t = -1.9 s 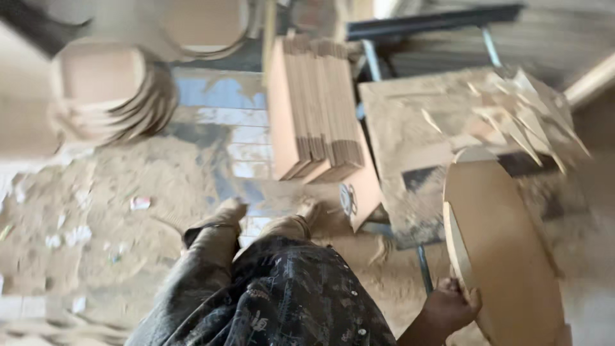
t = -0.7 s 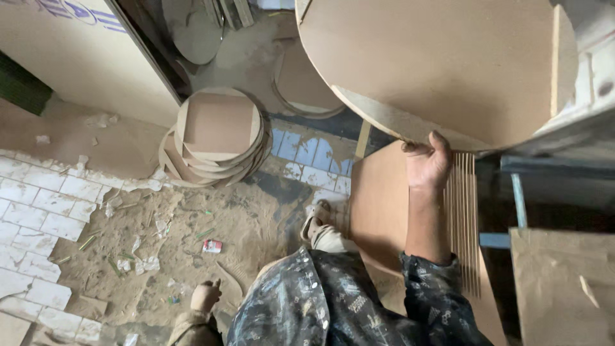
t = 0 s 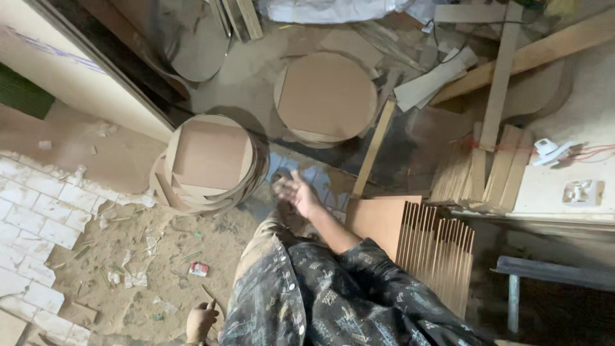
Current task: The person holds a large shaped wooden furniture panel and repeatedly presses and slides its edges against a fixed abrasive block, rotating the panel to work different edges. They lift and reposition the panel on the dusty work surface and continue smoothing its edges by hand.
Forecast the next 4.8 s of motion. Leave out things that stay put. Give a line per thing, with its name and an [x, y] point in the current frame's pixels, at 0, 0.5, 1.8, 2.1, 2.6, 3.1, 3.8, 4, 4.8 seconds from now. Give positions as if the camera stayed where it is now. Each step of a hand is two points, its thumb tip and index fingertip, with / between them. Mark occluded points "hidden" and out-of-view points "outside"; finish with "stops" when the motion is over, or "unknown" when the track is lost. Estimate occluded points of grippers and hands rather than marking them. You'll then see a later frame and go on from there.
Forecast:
square wooden panel with edge strips: [377, 225] [377, 225] [377, 225] [364, 272] [327, 264] [309, 282] outside outside outside
left hand: [219, 293]/[220, 304] [238, 170]/[234, 173] [288, 173]/[279, 171] [284, 167]/[274, 164] [303, 166]/[305, 157] [305, 298]/[308, 298] outside outside outside
right hand: [298, 172]/[286, 176] [366, 196]/[379, 192] [360, 270]/[390, 274] [362, 269]/[385, 274] [328, 266]/[332, 268] [265, 324]/[269, 328] outside outside outside

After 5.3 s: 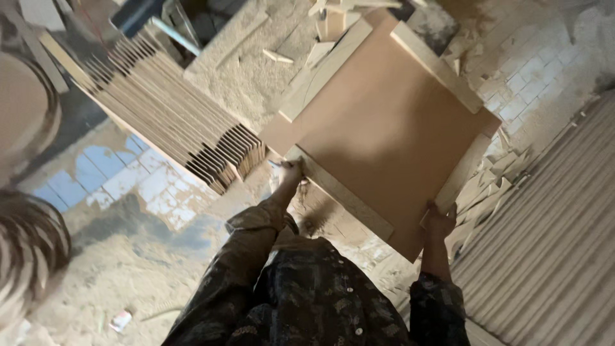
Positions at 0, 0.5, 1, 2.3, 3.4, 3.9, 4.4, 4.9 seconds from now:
square wooden panel with edge strips: [381, 137] [377, 136] [382, 130] [416, 92] [392, 131] [390, 131] [387, 132] [405, 103]
left hand: [304, 151]/[303, 158] [296, 158]/[299, 165] [303, 145]/[300, 155] [338, 87]/[336, 101] [304, 146]/[302, 156] [305, 127]/[301, 139] [317, 139]/[313, 150] [335, 88]/[329, 98]
right hand: [430, 195]/[447, 194] [429, 208]/[447, 202] [429, 204]/[447, 198] [454, 166]/[477, 167] [432, 211]/[451, 206] [424, 215]/[441, 211] [410, 214]/[419, 217] [408, 185]/[408, 189]

